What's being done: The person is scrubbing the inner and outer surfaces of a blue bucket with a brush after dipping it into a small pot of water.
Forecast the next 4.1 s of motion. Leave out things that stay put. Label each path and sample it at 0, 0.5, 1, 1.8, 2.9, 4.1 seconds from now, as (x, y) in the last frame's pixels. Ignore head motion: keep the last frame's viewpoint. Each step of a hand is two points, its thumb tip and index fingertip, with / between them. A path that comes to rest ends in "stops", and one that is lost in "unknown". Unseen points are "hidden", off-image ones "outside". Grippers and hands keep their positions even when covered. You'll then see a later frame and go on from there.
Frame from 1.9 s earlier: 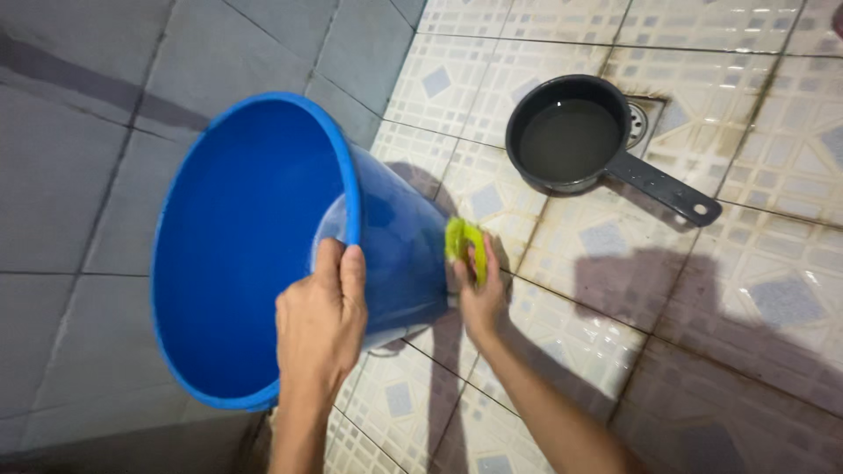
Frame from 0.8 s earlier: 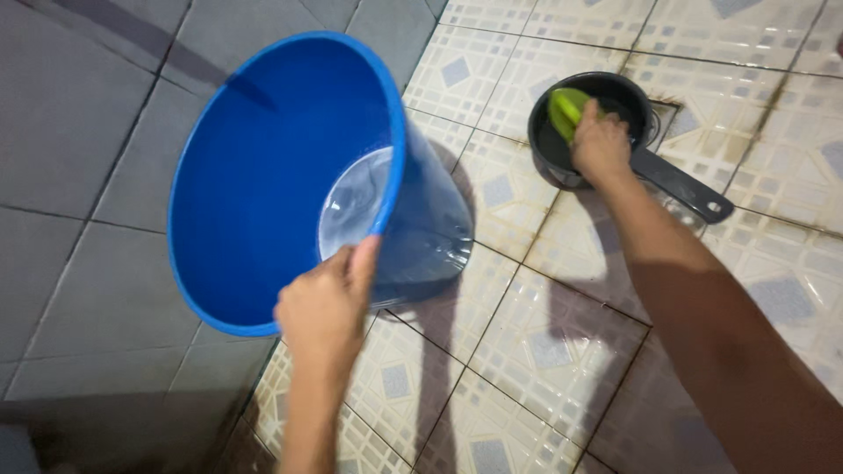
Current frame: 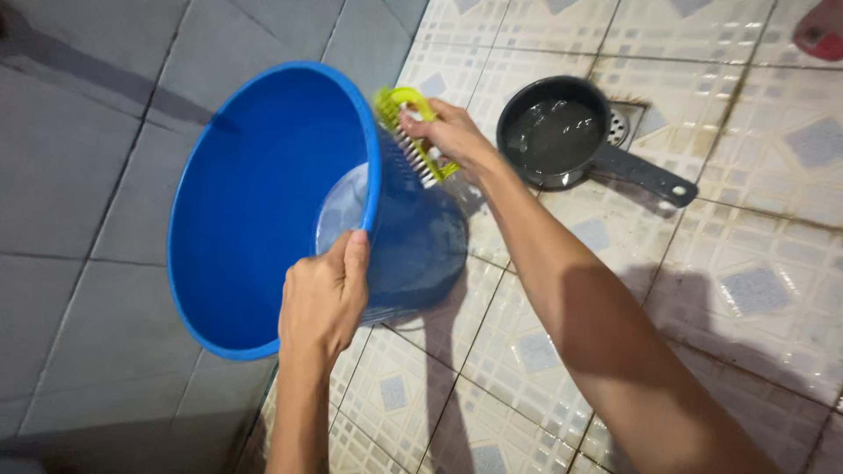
yellow-green scrub brush: (415, 136) (427, 198) (408, 166) (410, 187) (471, 275) (435, 231)
left hand: (359, 234)/(360, 254) (354, 259)/(350, 275) (356, 247)/(347, 257) (369, 219)/(352, 247) (350, 257)/(336, 281) (368, 195)/(355, 221)
right hand: (402, 126)/(403, 115) (418, 193)/(432, 177) (393, 153)/(417, 138) (403, 180)/(410, 169) (467, 252)/(489, 262) (434, 228)/(444, 221)

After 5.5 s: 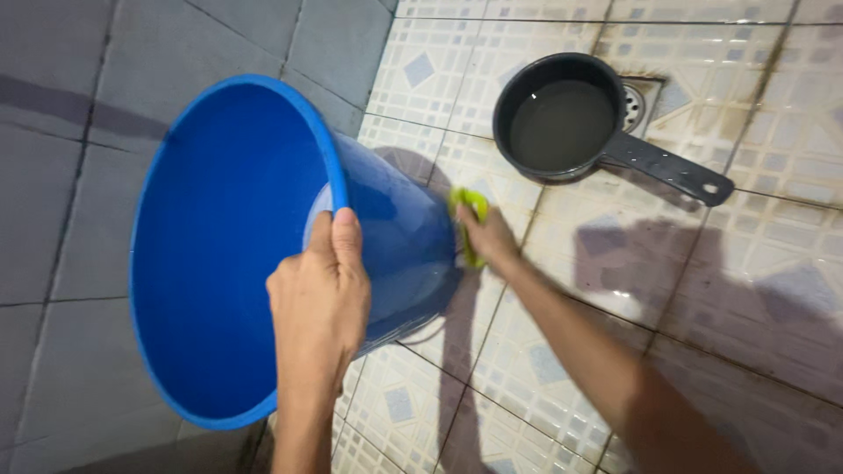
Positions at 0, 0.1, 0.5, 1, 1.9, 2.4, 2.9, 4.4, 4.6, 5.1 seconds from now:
blue plastic bucket: (287, 253) (288, 246) (283, 252) (287, 245) (279, 248) (279, 262) (282, 264) (259, 255) (255, 258) (243, 275)
yellow-green scrub brush: (468, 226) (466, 212) (460, 248) (400, 232) (420, 248) (383, 282) (385, 233) (335, 95) (339, 202) (476, 108)
left hand: (342, 210)/(349, 241) (346, 206)/(351, 236) (337, 218)/(346, 248) (317, 245)/(325, 241) (290, 255)/(317, 237) (287, 265)/(315, 243) (292, 262)/(321, 238) (282, 346)/(300, 360) (281, 342)/(295, 358) (302, 356)/(287, 358)
right hand: (459, 209)/(466, 221) (452, 189)/(463, 197) (455, 235)/(467, 227) (389, 234)/(411, 218) (402, 248)/(419, 224) (361, 279)/(388, 245) (364, 232)/(388, 207) (308, 88)/(335, 66) (319, 217)/(354, 192) (473, 135)/(505, 107)

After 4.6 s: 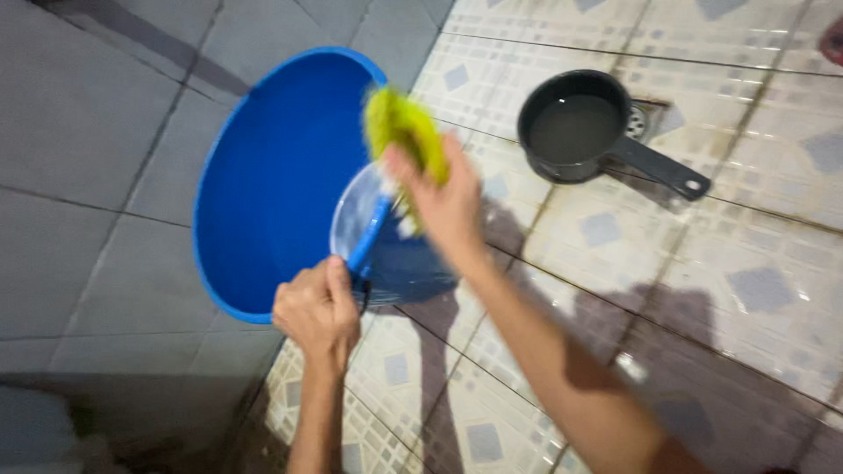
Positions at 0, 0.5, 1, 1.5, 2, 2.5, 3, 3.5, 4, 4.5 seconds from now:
blue plastic bucket: (327, 191) (320, 199) (331, 198) (349, 184) (361, 186) (363, 181) (363, 179) (371, 181) (375, 178) (364, 183)
yellow-green scrub brush: (404, 151) (513, 103) (548, 129) (465, 160) (492, 217) (481, 206) (466, 207) (445, 228) (473, 177) (483, 274)
left hand: (337, 258)/(341, 279) (354, 269)/(339, 273) (403, 192)/(383, 221) (421, 230)/(390, 195) (409, 246)/(387, 198) (407, 251)/(387, 202) (407, 248)/(388, 202) (406, 248)/(388, 202) (403, 256)/(387, 214) (399, 261)/(384, 216)
right hand: (392, 157)/(413, 149) (508, 122)/(536, 105) (538, 142)/(559, 123) (460, 166)/(490, 133) (485, 207)/(497, 193) (473, 198)/(479, 184) (456, 205)/(459, 190) (439, 229)/(445, 214) (476, 165)/(482, 166) (488, 250)/(498, 266)

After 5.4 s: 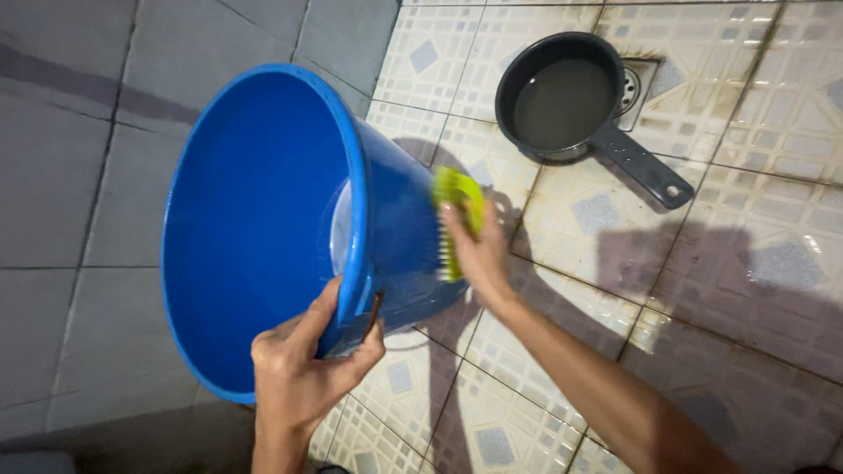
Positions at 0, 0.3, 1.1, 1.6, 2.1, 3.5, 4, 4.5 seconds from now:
blue plastic bucket: (306, 234) (305, 236) (282, 254) (274, 253) (271, 313) (211, 288) (252, 259) (247, 274)
yellow-green scrub brush: (457, 221) (414, 258) (472, 257) (469, 280) (473, 284) (511, 118) (442, 207) (402, 269)
left hand: (370, 317)/(345, 272) (369, 321)/(342, 272) (405, 302)/(306, 197) (370, 336)/(386, 293) (117, 186)/(118, 185) (326, 270)/(295, 227) (304, 247)/(310, 237) (324, 259)/(322, 246)
right hand: (451, 212)/(463, 204) (408, 268)/(423, 251) (468, 251)/(478, 238) (462, 275)/(483, 256) (470, 284)/(481, 261) (536, 106)/(539, 93) (439, 196)/(452, 169) (384, 272)/(406, 235)

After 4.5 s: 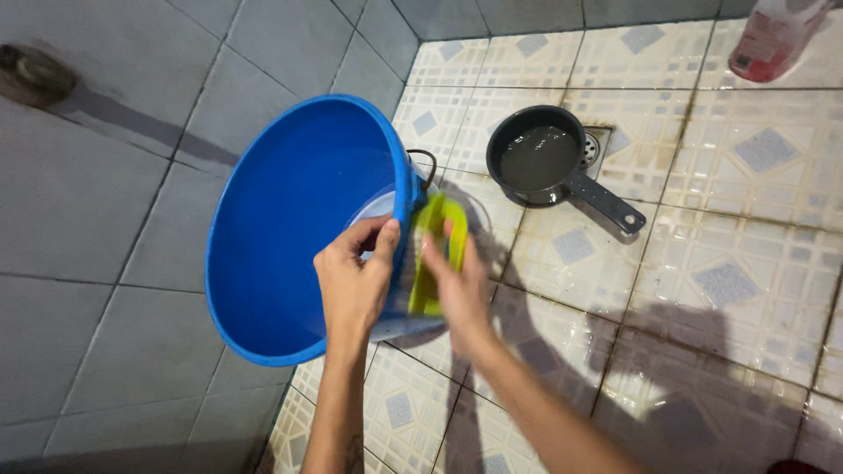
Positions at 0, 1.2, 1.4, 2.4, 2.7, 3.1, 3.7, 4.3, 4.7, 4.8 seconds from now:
blue plastic bucket: (332, 234) (341, 241) (343, 239) (350, 234) (343, 232) (358, 221) (366, 212) (373, 211) stops
yellow-green scrub brush: (437, 253) (438, 247) (411, 315) (420, 289) (465, 243) (444, 260) (454, 218) (453, 204) (493, 231) (468, 197)
left hand: (392, 224)/(386, 219) (373, 246)/(390, 216) (367, 249)/(394, 218) (366, 244)/(393, 218) (369, 231)/(384, 223) (405, 214)/(396, 213) (404, 219)/(392, 221) stops
right hand: (426, 250)/(439, 230) (432, 238)/(447, 218) (400, 303)/(422, 273) (412, 280)/(430, 251) (463, 237)/(472, 225) (437, 266)/(458, 237) (440, 233)/(456, 203) (450, 207)/(462, 189) (477, 214)/(475, 215) (462, 194)/(465, 179)

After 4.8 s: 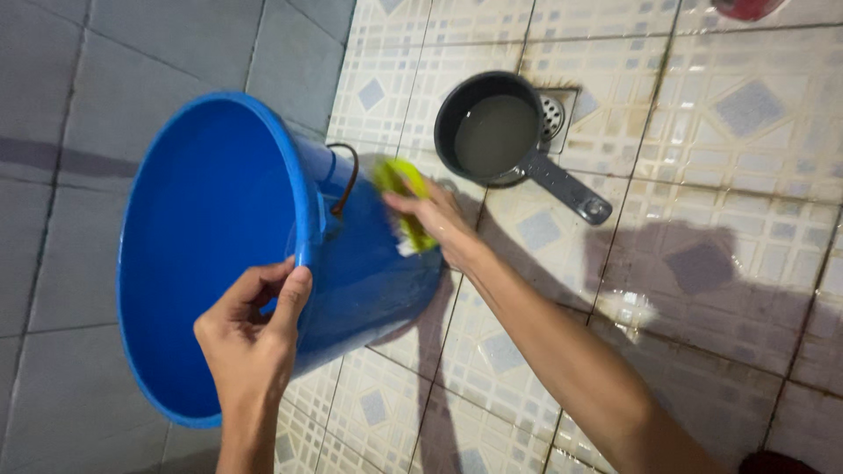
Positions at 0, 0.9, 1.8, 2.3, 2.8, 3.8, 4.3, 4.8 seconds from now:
blue plastic bucket: (269, 261) (285, 251) (248, 265) (259, 263) (257, 265) (257, 263) (259, 262) (237, 288)
yellow-green scrub brush: (406, 204) (437, 198) (441, 270) (437, 217) (453, 253) (397, 284) (450, 248) (427, 282)
left hand: (301, 274)/(294, 266) (318, 283)/(312, 276) (304, 267)/(300, 267) (307, 267)/(303, 267) (304, 271)/(301, 268) (303, 263)/(301, 268) (303, 265)/(303, 268) (298, 271)/(297, 271)
right hand: (396, 204)/(400, 182) (431, 210)/(450, 170) (432, 271)/(468, 245) (432, 213)/(455, 184) (441, 253)/(477, 227) (394, 302)/(435, 259) (438, 245)/(474, 224) (411, 279)/(455, 252)

